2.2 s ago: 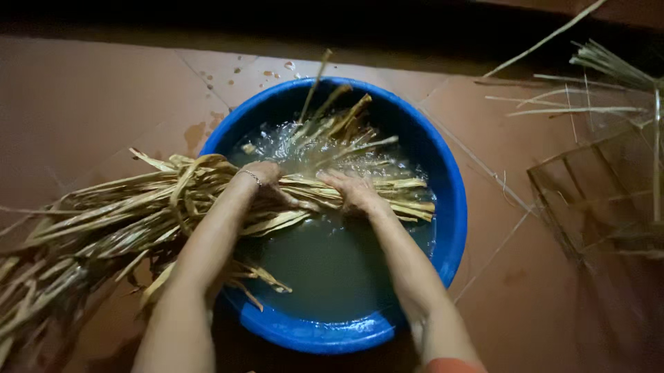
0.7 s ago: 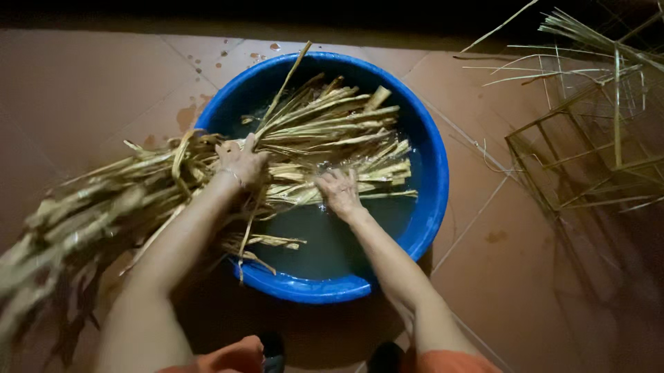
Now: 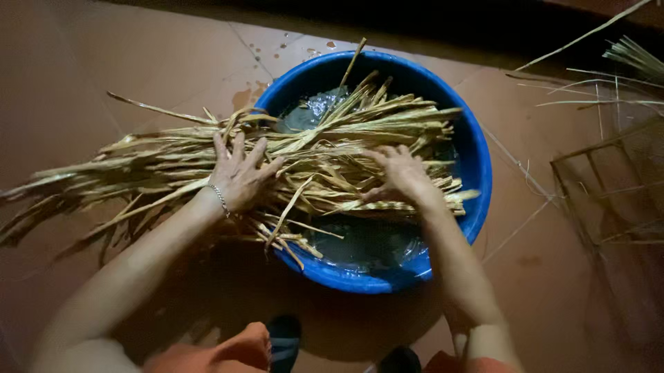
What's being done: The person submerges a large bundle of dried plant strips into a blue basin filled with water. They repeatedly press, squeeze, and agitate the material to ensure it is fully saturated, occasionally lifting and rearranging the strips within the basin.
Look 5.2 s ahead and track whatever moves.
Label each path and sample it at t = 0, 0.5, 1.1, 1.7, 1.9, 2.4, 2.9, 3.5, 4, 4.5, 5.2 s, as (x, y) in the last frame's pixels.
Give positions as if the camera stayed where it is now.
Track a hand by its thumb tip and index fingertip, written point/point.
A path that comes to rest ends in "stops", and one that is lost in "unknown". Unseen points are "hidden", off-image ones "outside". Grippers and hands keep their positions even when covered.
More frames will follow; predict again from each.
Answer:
large tied bundle of dried plant strips: (254, 166) (269, 142) (272, 129) (272, 130) (269, 116) stops
small bunch of dried plant strips: hidden hidden hidden hidden (324, 178) (331, 198) (345, 195) (366, 187) (365, 209) (355, 199) (373, 221)
left hand: (266, 181)/(284, 156) (286, 150)/(285, 142) (289, 143)/(294, 135) (298, 154)/(297, 153) (293, 177)/(293, 178) (288, 210)/(281, 207) (339, 202)/(339, 211) (382, 181)/(382, 183) (374, 212)/(367, 215) (328, 205)/(322, 206) (348, 189)/(379, 175)
right hand: (367, 207)/(362, 154) (355, 188)/(332, 165) (358, 185)/(363, 169) (354, 216)/(355, 183) (353, 182)/(356, 183) (379, 171)/(371, 172) (371, 175)/(363, 169) (392, 167)/(381, 167) (440, 157)/(433, 156) (525, 162)/(508, 160) (426, 148)/(426, 151)

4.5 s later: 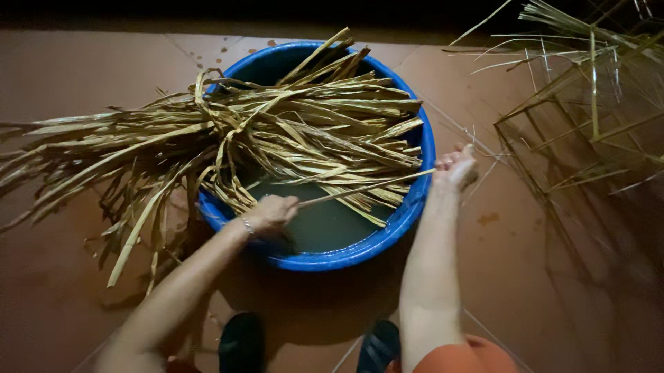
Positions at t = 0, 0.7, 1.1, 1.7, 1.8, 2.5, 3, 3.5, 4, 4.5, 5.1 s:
small bunch of dried plant strips: (322, 199) (344, 220) (341, 216) (339, 226) (338, 225) (335, 206) (358, 192) (336, 221) (340, 220) (340, 212) (342, 199)
left hand: (295, 208)/(289, 210) (314, 191)/(342, 174) (319, 174)/(320, 167) (317, 174)/(317, 163) (318, 172)/(313, 161) (343, 169)/(339, 172) (353, 194)/(350, 194) (285, 203)/(284, 206) (332, 169)/(332, 167) (315, 201)/(315, 204) (339, 189)/(342, 193)
right hand: (473, 143)/(458, 144) (384, 143)/(385, 146) (368, 143)/(365, 152) (343, 173)/(351, 179) (343, 168)/(347, 173) (355, 156)/(346, 157) (444, 150)/(448, 163) (389, 153)/(388, 162) (358, 172)/(359, 172) (362, 160)/(358, 157) (363, 154)/(354, 154)

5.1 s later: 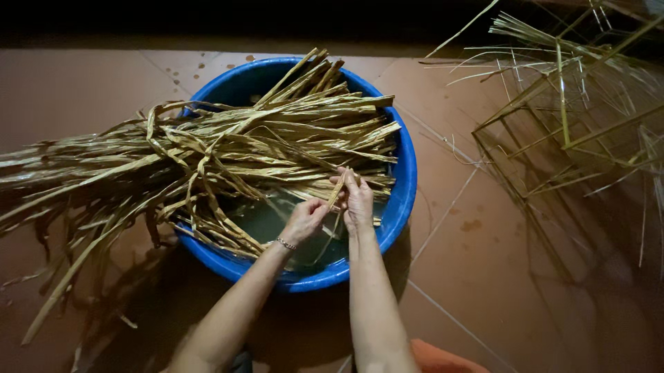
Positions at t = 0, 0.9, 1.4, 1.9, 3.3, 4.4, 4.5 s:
small bunch of dried plant strips: (330, 218) (345, 211) (341, 239) (342, 239) (345, 220) (333, 245) (330, 244)
left hand: (327, 207)/(330, 210) (333, 226)/(328, 225) (286, 208)/(284, 211) (313, 237)/(311, 235) (353, 192)/(346, 194) (295, 209)/(297, 211) (315, 207)/(318, 204)
right hand: (349, 172)/(340, 171) (454, 153)/(450, 152) (383, 165)/(379, 173) (379, 182)/(373, 185) (401, 167)/(390, 172) (371, 175)/(360, 184) (348, 187)/(350, 191)

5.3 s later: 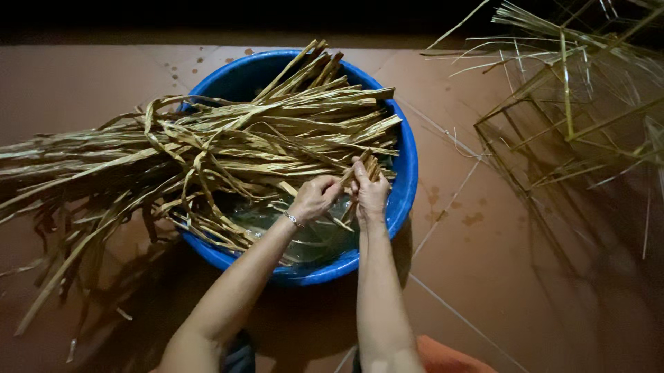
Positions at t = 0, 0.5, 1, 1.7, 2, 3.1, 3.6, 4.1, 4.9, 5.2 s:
small bunch of dried plant strips: (342, 212) (334, 218) (327, 232) (326, 223) (330, 207) (368, 166) (371, 187) (360, 212) (373, 184) (384, 182)
left hand: (340, 185)/(339, 185) (344, 189)/(345, 188) (318, 208)/(313, 209) (326, 195)/(327, 195) (342, 198)/(337, 201) (267, 189)/(279, 175) (297, 224)/(306, 218) (341, 176)/(348, 184) (357, 189)/(352, 191) (326, 215)/(322, 215)
right hand: (357, 164)/(355, 161) (352, 170)/(349, 172) (332, 180)/(328, 184) (328, 180)/(325, 183) (379, 158)/(373, 160) (550, 64)/(528, 79) (426, 78)/(427, 90) (354, 150)/(346, 147) (441, 96)/(436, 101) (519, 97)/(496, 100)

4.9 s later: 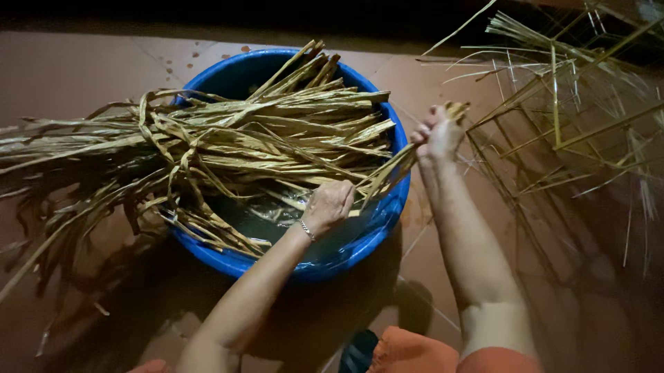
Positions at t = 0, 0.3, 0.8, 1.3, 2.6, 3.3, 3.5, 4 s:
small bunch of dried plant strips: (368, 189) (379, 187) (387, 189) (371, 180) (324, 240) (309, 238) (298, 246) (297, 241)
left hand: (353, 192)/(348, 194) (320, 217)/(316, 217) (372, 222)/(367, 148) (326, 207)/(321, 203) (310, 211)/(311, 210) (325, 190)/(328, 196) (328, 188)/(331, 190) (341, 193)/(336, 196)
right hand: (438, 106)/(433, 111) (511, 112)/(489, 113) (503, 85)/(481, 93) (541, 93)/(523, 99) (336, 197)/(336, 202) (329, 179)/(324, 176) (333, 174)/(326, 175) (348, 162)/(346, 165)

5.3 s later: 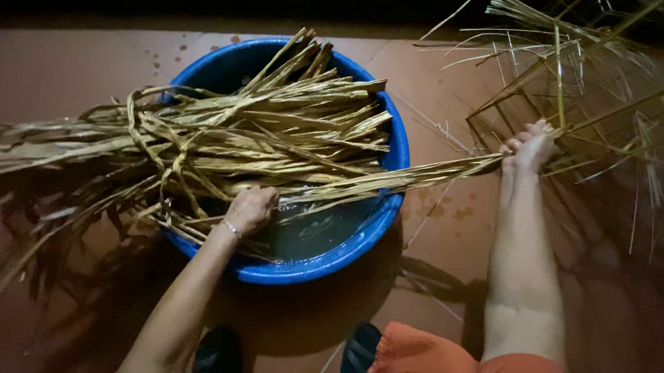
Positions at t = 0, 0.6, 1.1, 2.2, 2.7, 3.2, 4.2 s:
small bunch of dried plant strips: (358, 186) (353, 191) (320, 227) (324, 198) (328, 195) (325, 187) (266, 157)
left hand: (270, 201)/(271, 201) (274, 202)/(274, 192) (289, 225)/(294, 208) (339, 184)/(336, 179) (337, 199)/(333, 187) (329, 178)/(329, 184) (220, 88)/(241, 97)
right hand: (550, 122)/(536, 128) (472, 97)/(462, 114) (325, 189)/(326, 187) (351, 106)/(344, 125) (342, 116)/(329, 128) (330, 118)/(330, 139) (258, 161)/(252, 174)

